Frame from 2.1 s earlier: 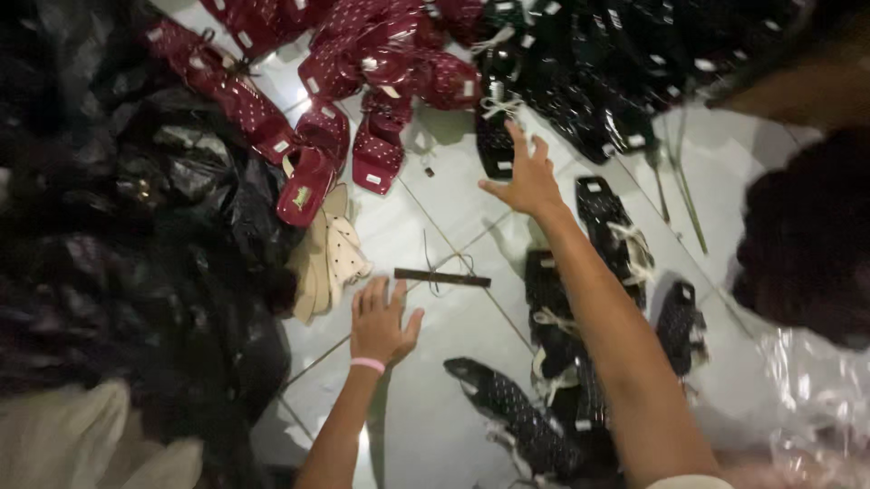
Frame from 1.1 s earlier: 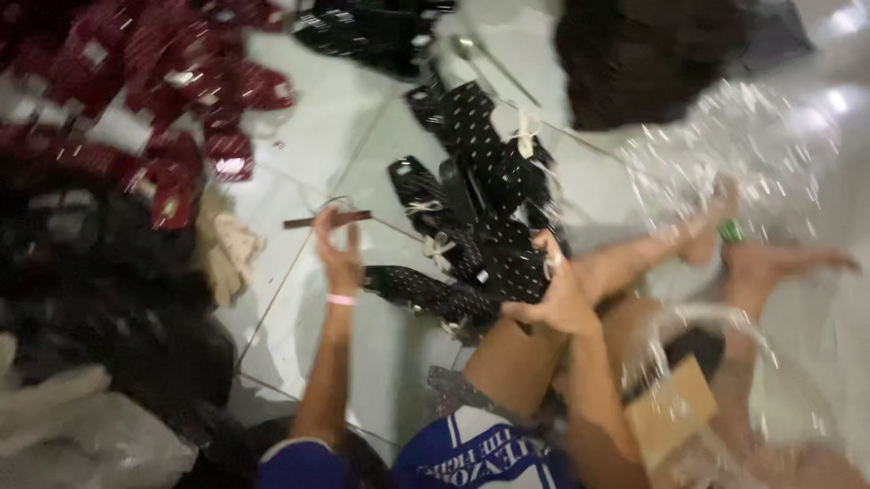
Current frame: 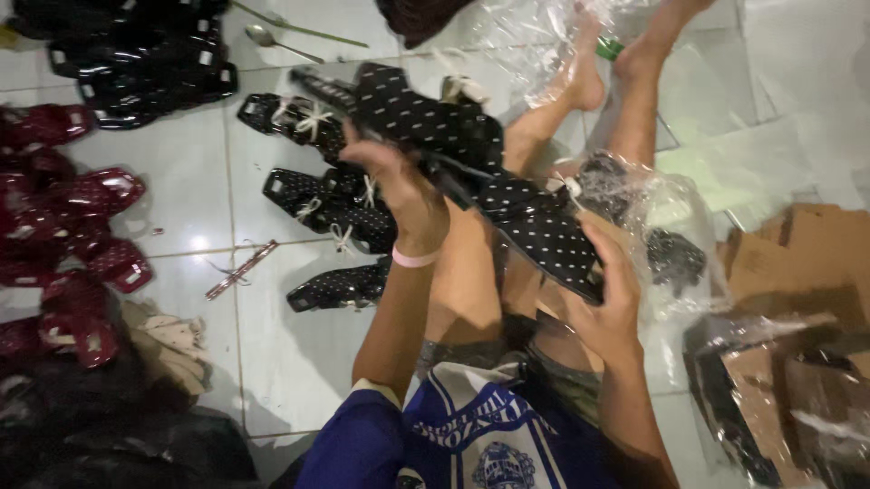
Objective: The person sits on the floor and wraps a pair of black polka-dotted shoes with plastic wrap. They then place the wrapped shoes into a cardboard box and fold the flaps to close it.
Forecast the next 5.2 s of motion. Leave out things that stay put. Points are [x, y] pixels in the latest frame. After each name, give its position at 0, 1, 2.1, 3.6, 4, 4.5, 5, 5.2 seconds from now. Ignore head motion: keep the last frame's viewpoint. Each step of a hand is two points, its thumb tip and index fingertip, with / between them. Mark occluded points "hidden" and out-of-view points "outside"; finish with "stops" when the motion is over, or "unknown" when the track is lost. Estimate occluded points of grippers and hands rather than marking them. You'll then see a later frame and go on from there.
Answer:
pair of black polka-dot shoes: [455, 170] [423, 207] [474, 155] [409, 211] [405, 242] [431, 231] [443, 228] [432, 240]
left hand: [397, 147]/[363, 109] [370, 182]/[396, 160] [376, 180]/[445, 155] [413, 251]/[402, 215] [406, 303]/[407, 252] [432, 282]/[417, 242] [442, 248]/[412, 203] [429, 272]/[413, 244]
right hand: [560, 272]/[589, 226] [516, 314]/[496, 326] [569, 238]/[502, 266] [459, 283]/[503, 211] [442, 324]/[460, 241] [457, 291]/[480, 224] [465, 284]/[495, 206] [480, 296]/[502, 188]

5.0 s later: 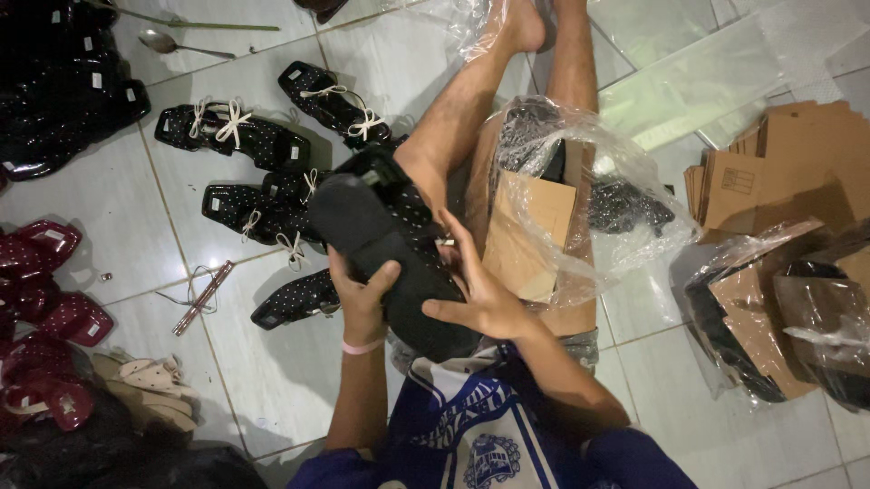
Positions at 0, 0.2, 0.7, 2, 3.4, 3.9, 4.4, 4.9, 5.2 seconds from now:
pair of black polka-dot shoes: [387, 251] [378, 266] [443, 303] [660, 315] [810, 251] [796, 257] [779, 261] [723, 197] [715, 200]
clear plastic bag: [571, 197] [571, 197] [571, 197] [571, 197] [531, 190] [515, 195] [523, 206] [525, 208] [540, 208]
left hand: [395, 268]/[353, 221] [389, 291]/[367, 260] [372, 239]/[434, 227] [621, 405]/[594, 275] [539, 252]/[535, 217] [574, 332]/[572, 249] [547, 344]/[555, 320] [557, 341]/[562, 294] [513, 301]/[505, 242]
right hand: [424, 306]/[442, 209] [440, 321]/[441, 197] [518, 340]/[511, 278] [649, 374]/[628, 314] [745, 283]/[771, 193] [769, 302]/[811, 217] [797, 308]/[805, 220] [753, 247]/[722, 176] [727, 234]/[696, 154]

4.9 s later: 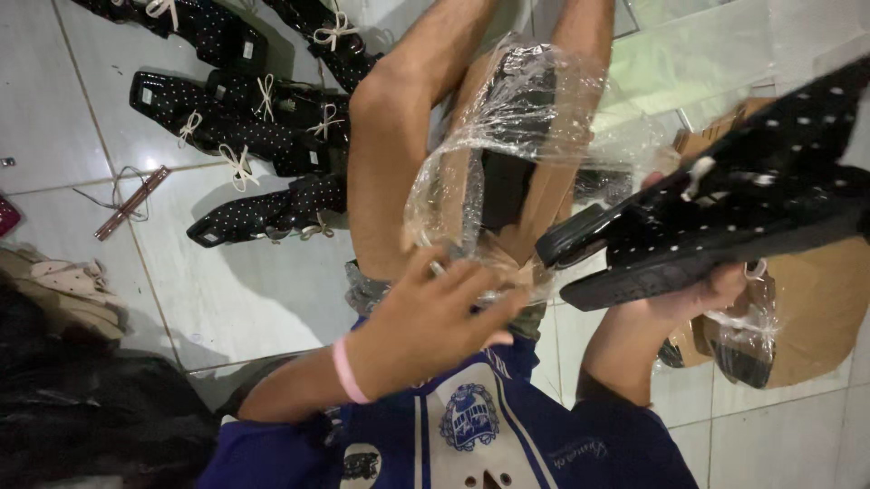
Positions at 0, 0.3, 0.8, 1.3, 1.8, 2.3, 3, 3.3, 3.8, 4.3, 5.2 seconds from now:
pair of black polka-dot shoes: [720, 204] [714, 210] [673, 210] [549, 188] [734, 304] [585, 238] [637, 212] [608, 232] [589, 163] [572, 148] [562, 157]
clear plastic bag: [503, 177] [522, 189] [565, 89] [565, 89] [565, 89] [635, 111] [616, 167] [672, 175] [699, 212] [611, 169] [585, 153]
left hand: [505, 333]/[522, 285] [467, 294]/[471, 220] [581, 312]/[630, 95] [543, 251]/[514, 103] [607, 361]/[610, 265] [520, 141]/[591, 74] [561, 202]/[633, 115] [605, 194]/[727, 69] [531, 195]/[603, 96] [505, 169]/[508, 106] [508, 153]/[498, 94]
right hand: [732, 268]/[727, 177] [714, 254]/[712, 148] [701, 253]/[644, 195] [651, 204]/[664, 112] [679, 355]/[708, 278] [597, 291]/[585, 260] [616, 259]/[665, 207] [600, 262]/[642, 203] [589, 206]/[615, 173] [579, 176]/[606, 154] [522, 200]/[616, 148]

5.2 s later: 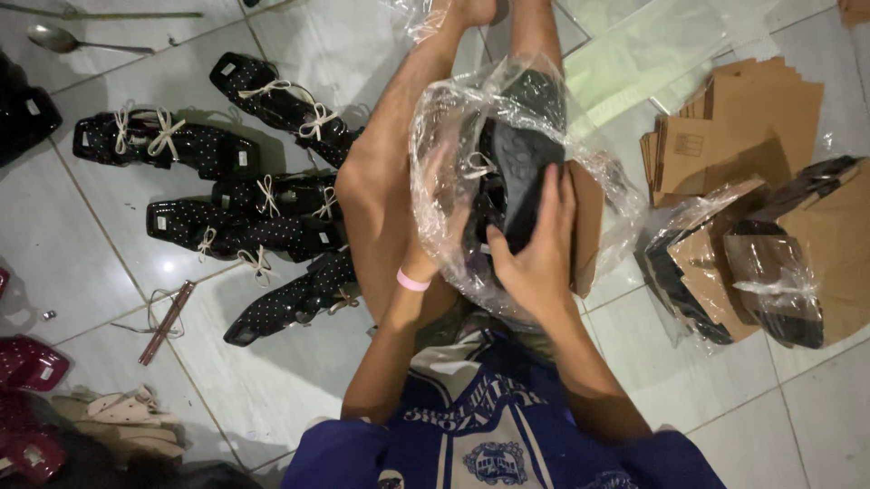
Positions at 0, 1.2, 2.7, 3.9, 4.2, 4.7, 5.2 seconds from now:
pair of black polka-dot shoes: [517, 183] [559, 142] [499, 150] [511, 195] [486, 174] [483, 178] [498, 155]
clear plastic bag: [523, 183] [554, 168] [522, 179] [509, 192] [496, 201] [493, 200] [492, 194]
folded brown cardboard piece: [585, 224] [585, 224] [585, 224] [547, 227] [493, 238] [496, 253] [487, 254]
left hand: [468, 192]/[444, 144] outside [474, 205]/[439, 133] [457, 177]/[462, 166] [441, 194]/[436, 178] [414, 176]/[407, 150] [437, 174]/[416, 141]
right hand: [494, 230]/[561, 164] [502, 210]/[579, 153] [486, 225]/[491, 186] [534, 234]/[527, 198] [475, 229]/[468, 191] [454, 227]/[459, 170] [448, 229]/[450, 172]

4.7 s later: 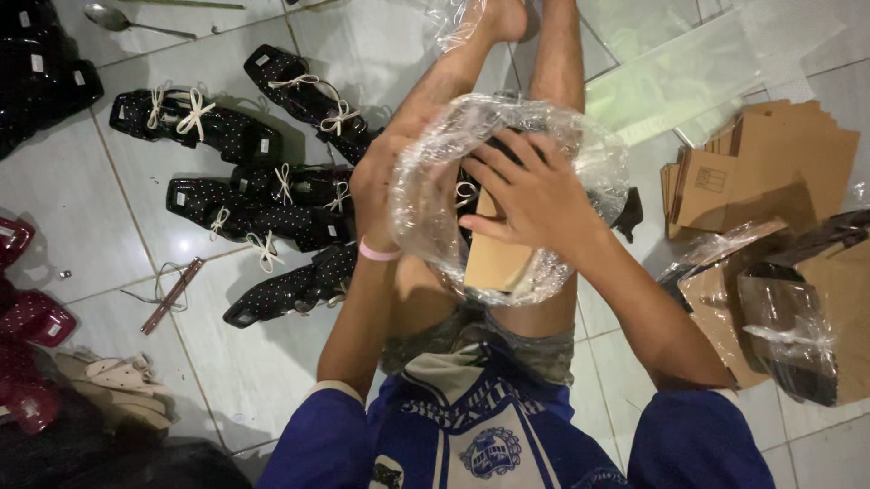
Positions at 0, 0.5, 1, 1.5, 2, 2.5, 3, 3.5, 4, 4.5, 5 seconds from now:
pair of black polka-dot shoes: [496, 177] [513, 156] [516, 151] [515, 152] [509, 153] [507, 144] [501, 152] [505, 160] [501, 141] stops
folded brown cardboard piece: [500, 244] [492, 246] [489, 245] [495, 253] [505, 253] [495, 244] [502, 229] [505, 234] [496, 210] [502, 210] [499, 200]
left hand: [430, 171]/[426, 146] [451, 168]/[434, 135] [459, 177]/[451, 133] [450, 205]/[443, 167] [456, 216]/[444, 161] [462, 206]/[445, 169] [483, 211]/[477, 177] [481, 256]/[446, 171] [468, 205]/[451, 163] [382, 181]/[414, 181] [468, 212]/[480, 169]
right hand: [465, 222]/[473, 167] [459, 225]/[465, 169] [463, 218]/[472, 162] [477, 229]/[473, 217] [481, 233]/[468, 207] [529, 220]/[533, 186] [547, 202]/[546, 185] [600, 197]/[579, 186] [614, 189]/[584, 201] [607, 194]/[595, 193] [612, 182]/[588, 174]

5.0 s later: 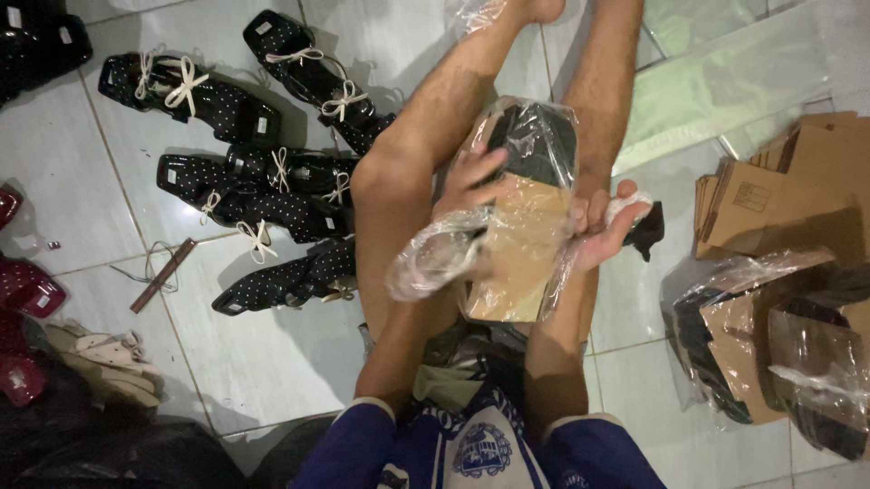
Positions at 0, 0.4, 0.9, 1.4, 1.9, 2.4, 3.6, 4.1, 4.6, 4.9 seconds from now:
pair of black polka-dot shoes: [533, 156] [527, 157] [525, 152] [530, 157] [507, 160] [515, 149] [528, 159] [518, 158] [524, 159] [514, 164]
clear plastic bag: [517, 217] [513, 217] [512, 214] [518, 217] [494, 219] [498, 214] [511, 216] [504, 215] [509, 215] [503, 219]
folded brown cardboard piece: [518, 247] [511, 246] [507, 245] [514, 248] [485, 259] [490, 260] [501, 254] [498, 249] [504, 254] [502, 258]
left hand: [481, 245]/[498, 193] [435, 175]/[454, 198] [461, 184]/[456, 173] [473, 209]/[466, 195] [469, 214]/[449, 203] [459, 194]/[457, 206] [387, 160]/[420, 175] [384, 160]/[431, 184] [389, 157]/[420, 183] [391, 160]/[416, 193]
right hand: [647, 204]/[620, 191] [618, 248]/[604, 181] [616, 219]/[596, 218] [625, 228]/[597, 220] [492, 275]/[479, 230] [510, 263]/[481, 223] [640, 218]/[617, 230] [630, 214]/[600, 223] [629, 200]/[613, 223] [607, 192]/[602, 209]

